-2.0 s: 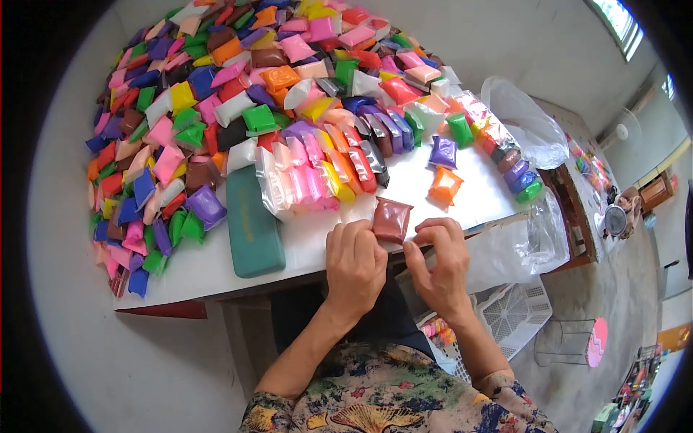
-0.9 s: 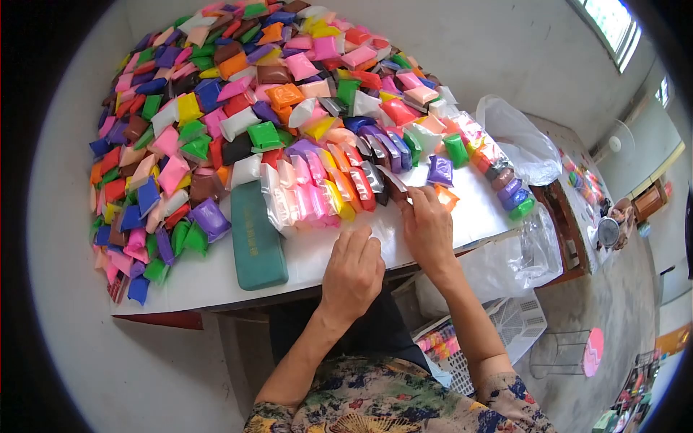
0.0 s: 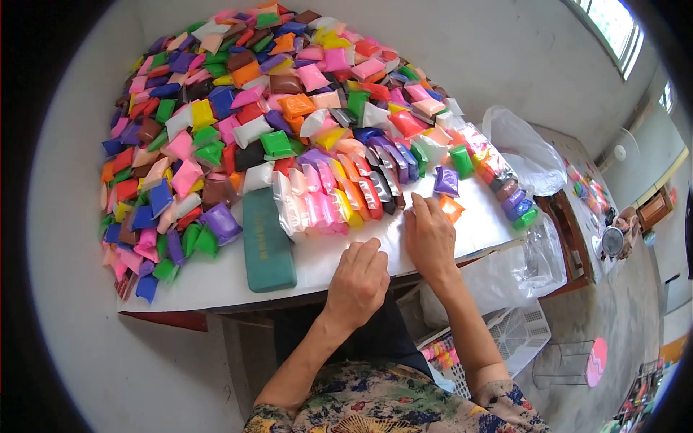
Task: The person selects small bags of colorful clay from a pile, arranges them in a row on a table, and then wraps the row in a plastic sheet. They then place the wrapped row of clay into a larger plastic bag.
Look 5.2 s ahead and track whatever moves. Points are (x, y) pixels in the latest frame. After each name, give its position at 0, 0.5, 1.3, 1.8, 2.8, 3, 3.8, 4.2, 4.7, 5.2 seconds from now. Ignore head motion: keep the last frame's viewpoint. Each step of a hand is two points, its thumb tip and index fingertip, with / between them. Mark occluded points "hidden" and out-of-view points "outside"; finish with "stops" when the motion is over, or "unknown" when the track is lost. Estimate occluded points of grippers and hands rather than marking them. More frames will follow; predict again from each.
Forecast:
purple clay packet: (221, 223) (221, 223) (222, 227) (380, 254) (378, 251) (388, 248) (383, 243) (394, 247) (441, 220) (407, 183)
left hand: (382, 270)/(382, 260) (286, 263)/(290, 256) (226, 237)/(221, 208) (386, 265)/(372, 238) (366, 262)/(366, 246) (368, 264)/(367, 254) (372, 266)/(372, 260) (379, 271)/(382, 264) (382, 252)/(386, 238) (382, 264)/(386, 246)
right hand: (408, 214)/(412, 196) (406, 233)/(409, 229) (407, 236)/(410, 229) (426, 234)/(426, 226) (379, 267)/(381, 232) (389, 275)/(409, 239) (399, 265)/(403, 261) (419, 265)/(423, 263) (438, 231)/(440, 229) (410, 198)/(421, 191)

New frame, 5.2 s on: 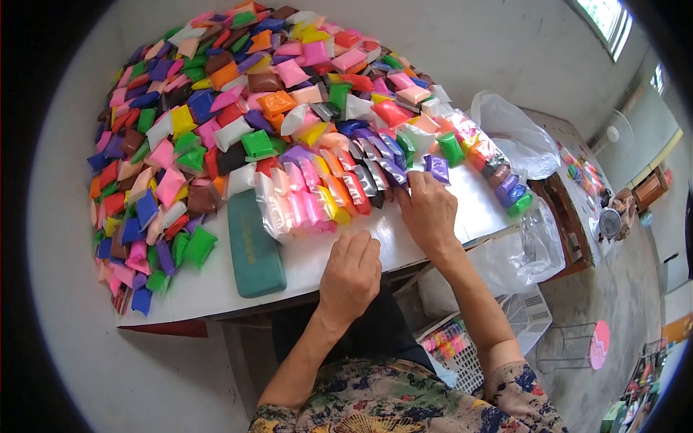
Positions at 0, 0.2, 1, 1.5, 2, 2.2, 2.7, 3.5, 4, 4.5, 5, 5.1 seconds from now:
blue clay packet: (146, 209) (146, 209) (146, 209) (146, 209) (147, 205) (149, 202) (250, 247) (378, 234) (378, 233) (389, 240) stops
left hand: (373, 260)/(375, 242) (373, 261)/(376, 242) (369, 267)/(373, 257) (232, 269)/(233, 259) (159, 210)/(134, 205) (157, 207)/(136, 200) (251, 273)/(224, 244) (355, 261)/(364, 242) (355, 256)/(365, 242) (384, 269)/(377, 254) (374, 264)/(376, 259) (377, 264)/(376, 258)
right hand: (398, 191)/(409, 182) (402, 193)/(406, 181) (394, 227)/(397, 222) (400, 227)/(401, 225) (402, 227)/(402, 222) (402, 227)/(403, 224) (403, 230)/(403, 226) (393, 266)/(388, 234) (377, 270)/(383, 230) (409, 263)/(414, 252) (405, 261)/(411, 257) (407, 261)/(411, 257)

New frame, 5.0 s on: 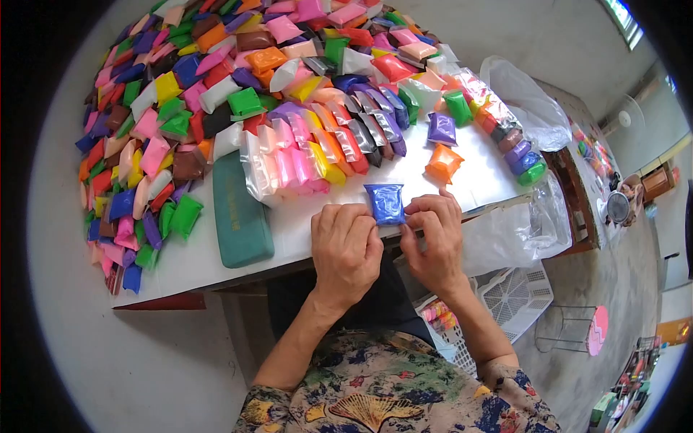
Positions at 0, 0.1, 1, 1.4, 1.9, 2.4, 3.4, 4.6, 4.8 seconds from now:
blue clay packet: (386, 204) (387, 203) (433, 130) (408, 126) stops
green clay packet: (245, 103) (245, 103) (245, 103) (245, 103) (245, 103) (245, 103) (243, 103) (380, 217) (376, 219)
left hand: (371, 229)/(372, 223) (374, 229)/(372, 223) (375, 216)/(377, 204) (374, 219)/(376, 207) (377, 222)/(375, 209) (264, 222)/(263, 203) (233, 122)/(228, 116) (346, 220)/(348, 205) (349, 223)/(355, 215)
right hand: (405, 226)/(413, 222) (408, 227)/(412, 222) (432, 142)/(442, 133) (414, 144)/(424, 140) (416, 144)/(421, 141) (432, 159)/(436, 144) (448, 168)/(449, 159) (379, 236)/(376, 196) (373, 242)/(373, 199)

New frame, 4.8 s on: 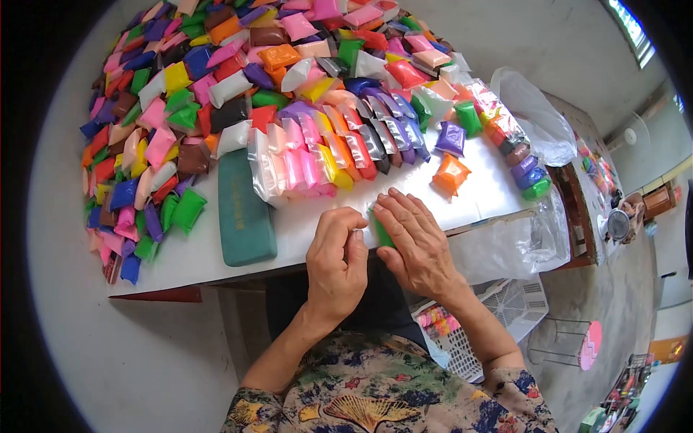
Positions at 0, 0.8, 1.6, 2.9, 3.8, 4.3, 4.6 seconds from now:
green clay packet: (382, 226) (391, 218) (394, 215) (424, 123) (428, 136) stops
left hand: (355, 229)/(362, 222) (376, 248)/(371, 236) (377, 241)/(379, 233) (377, 232)/(384, 215) (324, 273)/(329, 263) (283, 287)/(290, 281) (301, 291)/(307, 283)
right hand: (377, 249)/(379, 206) (412, 239)/(422, 223) (411, 240)/(418, 234) (440, 151)/(434, 120) (420, 210)/(419, 191) (388, 227)/(390, 217) (388, 230)/(389, 221)

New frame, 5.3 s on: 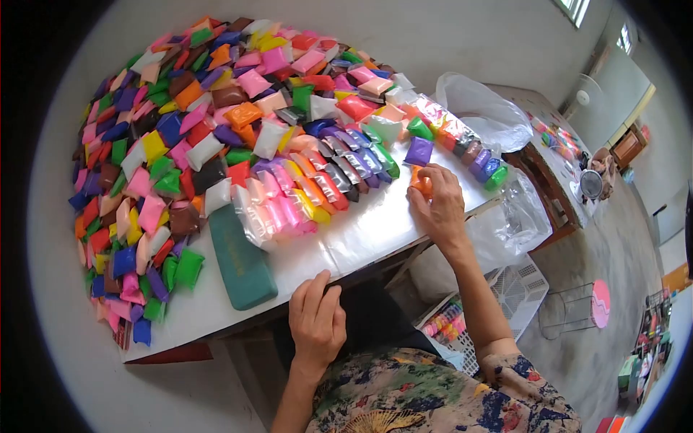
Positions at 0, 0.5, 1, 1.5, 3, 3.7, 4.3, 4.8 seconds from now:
clear plastic sheet: hidden hidden hidden hidden (551, 210) (488, 268) (436, 292) (452, 284)
left hand: (332, 300)/(335, 286) (297, 409)/(289, 405) (321, 406)/(317, 404) (309, 394)/(305, 391) (279, 360)/(274, 357) (460, 334)/(409, 255) (380, 285)/(380, 262) (404, 291)/(415, 267)
right hand: (411, 192)/(421, 173) (428, 329)/(427, 322) (439, 372)/(428, 347) (431, 370)/(424, 352) (566, 214)/(566, 214) (552, 287)/(544, 280) (496, 288)/(490, 282) (474, 290)/(492, 254)

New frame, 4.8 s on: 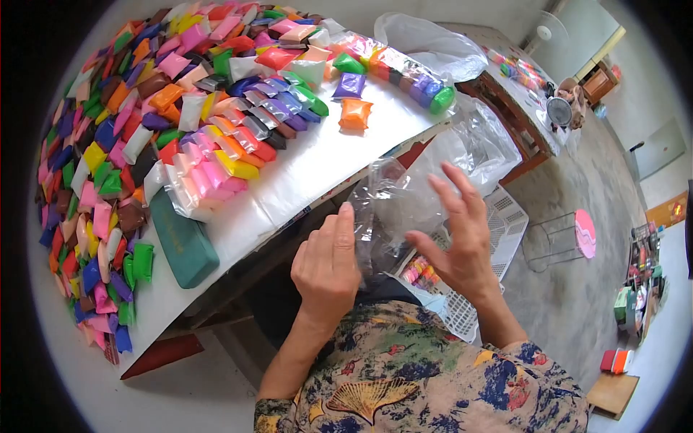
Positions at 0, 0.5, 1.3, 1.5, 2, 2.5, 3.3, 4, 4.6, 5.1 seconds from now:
clear plastic sheet: (395, 216) (389, 227) (402, 226) (392, 239) (398, 233) (416, 247) (325, 240) (289, 233) (286, 212) (285, 212)
left hand: (343, 233)/(345, 202) (350, 279)/(284, 244) (315, 244)/(310, 237) (287, 248)/(283, 235) (291, 252)/(282, 235) (351, 271)/(322, 238) (300, 272)/(218, 240) (240, 259)/(195, 239) (334, 212)/(303, 185) (337, 197)/(307, 164)
right hand: (426, 221)/(436, 174) (470, 171)/(471, 159) (479, 176)/(482, 171) (481, 174)/(485, 173) (476, 169)/(474, 158) (493, 165)/(490, 166) (271, 235)/(245, 217) (367, 178)/(357, 160) (326, 151)/(317, 132) (316, 161)/(304, 141)

